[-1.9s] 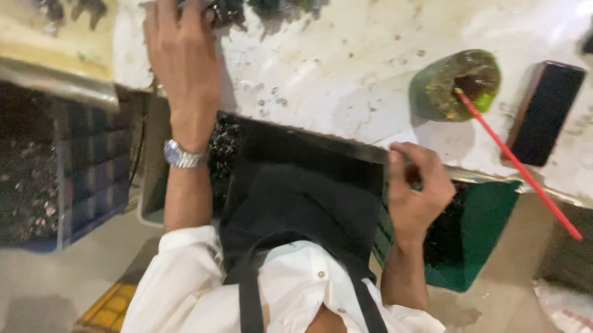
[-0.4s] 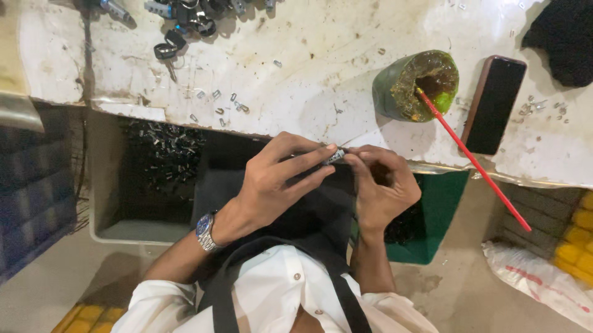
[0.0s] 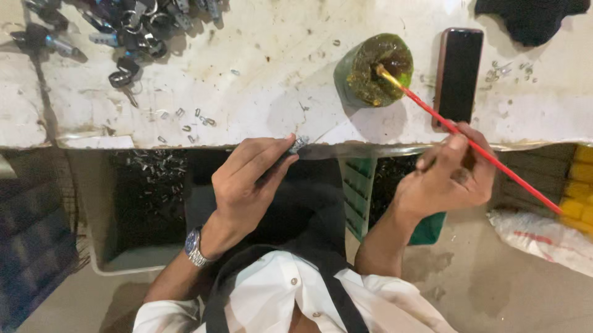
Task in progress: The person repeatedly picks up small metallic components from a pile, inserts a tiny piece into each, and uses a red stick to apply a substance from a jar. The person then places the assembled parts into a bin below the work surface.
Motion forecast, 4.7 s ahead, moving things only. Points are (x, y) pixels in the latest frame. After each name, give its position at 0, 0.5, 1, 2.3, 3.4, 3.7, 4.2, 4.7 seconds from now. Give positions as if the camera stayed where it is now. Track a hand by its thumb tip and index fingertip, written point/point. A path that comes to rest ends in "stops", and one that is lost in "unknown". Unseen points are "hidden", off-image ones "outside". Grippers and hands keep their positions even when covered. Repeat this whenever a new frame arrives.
red-handled brush: (468, 141) (386, 152) (402, 124) (402, 124) (453, 135) (396, 142) (421, 112) (453, 132)
lock cylinder with black key: hidden hidden hidden (298, 152) (285, 142) (289, 143) (157, 173) hidden
lock cylinder with black key: (128, 67) (128, 67) (128, 67) (128, 67) (128, 67) (128, 67) (128, 67) (148, 62)
left hand: (295, 158)/(290, 140) (292, 152)/(284, 135) (165, 168)/(161, 155) (301, 162)/(291, 139) (289, 150)/(281, 127) (293, 151)/(283, 130) (162, 172)/(150, 156) (158, 60)/(132, 61)
right hand: (462, 138)/(465, 130) (413, 151)/(411, 146) (398, 117)/(398, 114) (311, 149)/(319, 144) (457, 135)/(455, 129) (406, 144)/(405, 139) (431, 115)/(428, 114) (316, 146)/(321, 133)

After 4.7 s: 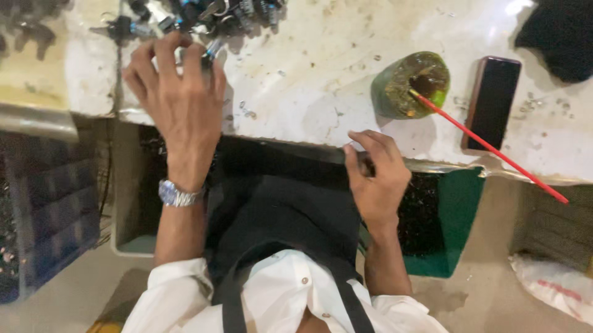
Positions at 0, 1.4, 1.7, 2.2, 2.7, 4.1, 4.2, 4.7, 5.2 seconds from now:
red-handled brush: (488, 146) (488, 146) (488, 146) (488, 146) (488, 146) (470, 135) (459, 134) (474, 155) (474, 155)
lock cylinder with black key: (209, 54) (330, 155) (333, 156) (342, 155) (336, 159) (228, 153) (198, 163) hidden hidden
lock cylinder with black key: hidden hidden hidden hidden hidden hidden hidden (184, 56) (302, 140)
left hand: (218, 53)/(197, 51) (326, 164)/(324, 142) (326, 167)/(325, 145) (328, 169)/(334, 149) (331, 170)/(331, 150) (228, 159)/(225, 141) (198, 164)/(199, 146) (186, 67)/(172, 56) (300, 147)/(297, 131)
right hand: (348, 149)/(354, 136) (347, 153)/(353, 149) (345, 153)/(353, 150) (351, 157)/(360, 154) (426, 144)/(435, 136) (482, 148)/(474, 147) (460, 143)/(460, 136) (343, 146)/(351, 124) (352, 152)/(359, 145)

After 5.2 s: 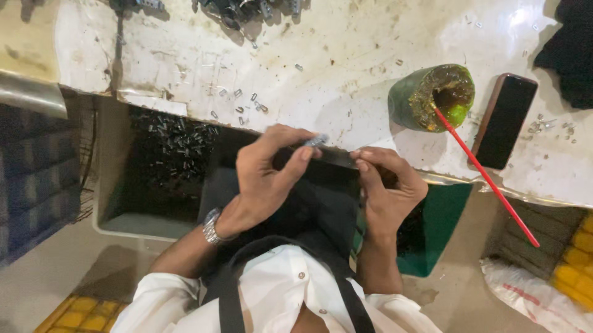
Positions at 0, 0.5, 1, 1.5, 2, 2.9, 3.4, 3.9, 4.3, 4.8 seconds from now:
red-handled brush: (485, 174) (485, 174) (484, 176) (436, 188) (443, 187) (485, 175) stops
lock cylinder with black key: (312, 142) (339, 160) (337, 161) (342, 156) (340, 157) hidden hidden hidden hidden hidden
lock cylinder with black key: (141, 1) (141, 1) (141, 1) (141, 1) (141, 1) (159, 14) (284, 121) (313, 137) (314, 141) (312, 149)
left hand: (310, 149)/(308, 132) (338, 173)/(334, 152) (332, 168)/(333, 150) (339, 167)/(341, 143) (338, 168)/(340, 146) (158, 17)/outside (288, 134)/(284, 107) (311, 146)/(312, 123) (315, 148)/(316, 127) (315, 155)/(316, 135)
right hand: (360, 158)/(368, 152) (349, 160)/(359, 158) (459, 165)/(472, 156) (453, 200)/(446, 191) (457, 197)/(451, 187) (354, 159)/(363, 144) (350, 135)/(357, 123) (363, 128)/(368, 121) (363, 139)/(367, 131) (360, 128)/(360, 125)

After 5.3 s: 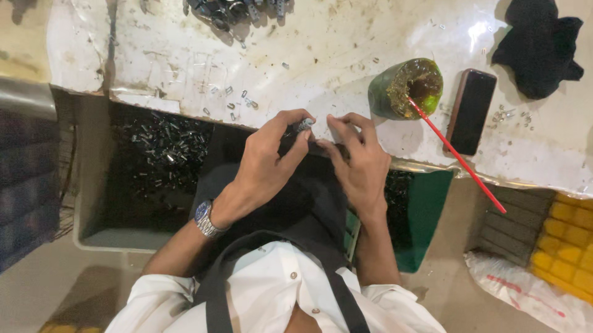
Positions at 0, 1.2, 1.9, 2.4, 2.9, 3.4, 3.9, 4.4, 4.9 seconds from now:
red-handled brush: (456, 154) (456, 154) (456, 154) (456, 154) (456, 154) (456, 154) (456, 154) (456, 154) (483, 164)
lock cylinder with black key: (300, 127) (307, 107) (295, 120) (309, 144) (324, 137) (331, 149) (332, 144) (336, 144) (339, 137)
left hand: (308, 134)/(307, 115) (299, 125)/(312, 92) (311, 128)/(309, 97) (327, 144)/(330, 114) (324, 148)/(330, 125) (325, 162)/(329, 137) (326, 160)/(331, 134) (326, 162)/(337, 136) (329, 152)/(328, 130)
right hand: (326, 145)/(331, 122) (339, 127)/(339, 117) unknown

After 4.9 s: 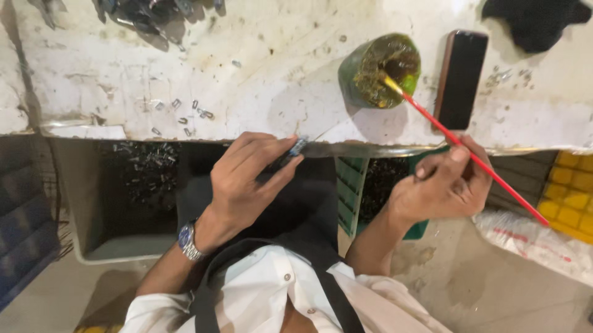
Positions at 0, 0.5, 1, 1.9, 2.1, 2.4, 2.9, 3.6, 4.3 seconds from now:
red-handled brush: (466, 152) (394, 154) (452, 131) (452, 131) (452, 131) (452, 131) (452, 131) (455, 139) (404, 143)
lock cylinder with black key: hidden hidden hidden (196, 53) (208, 91) (290, 153) (297, 151) (309, 152) (293, 136)
left hand: (296, 155)/(289, 134) (295, 151)/(288, 129) (167, 156)/(162, 135) (173, 66)/(172, 49) (214, 107)/(204, 84) (274, 152)/(291, 141) (286, 156)/(296, 152) (306, 164)/(305, 140) (295, 147)/(287, 126)
right hand: (461, 150)/(460, 143) (416, 156)/(415, 150) (405, 122)/(404, 116) (301, 134)/(304, 127) (307, 147)/(311, 139) (306, 151)/(315, 145) (305, 151)/(316, 147) (439, 132)/(446, 121) (425, 148)/(423, 142)

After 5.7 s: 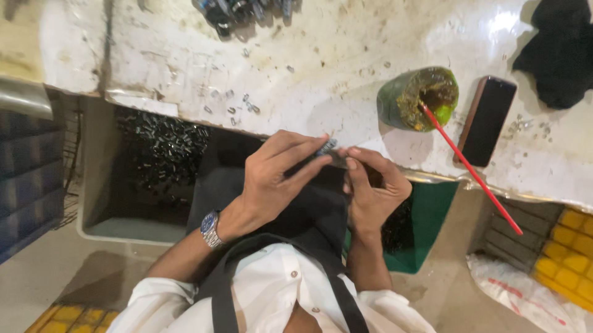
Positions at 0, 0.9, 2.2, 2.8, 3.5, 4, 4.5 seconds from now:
red-handled brush: (471, 168) (469, 170) (458, 171) stops
lock cylinder with black key: hidden hidden hidden hidden (325, 158) (332, 168) (305, 165)
lock cylinder with black key: hidden hidden hidden (242, 53) (206, 41) stops
left hand: (321, 157)/(321, 132) (327, 165)/(330, 142) (234, 61)/(246, 34) (261, 61)/(232, 40) (321, 168)/(325, 153) (321, 171)/(328, 173) (294, 171)/(297, 160)
right hand: (347, 159)/(353, 153) (452, 160)/(459, 153) (385, 147)/(387, 143) (325, 123)/(335, 103) (336, 160)/(348, 158) (339, 170)/(352, 169) (333, 157)/(343, 157)

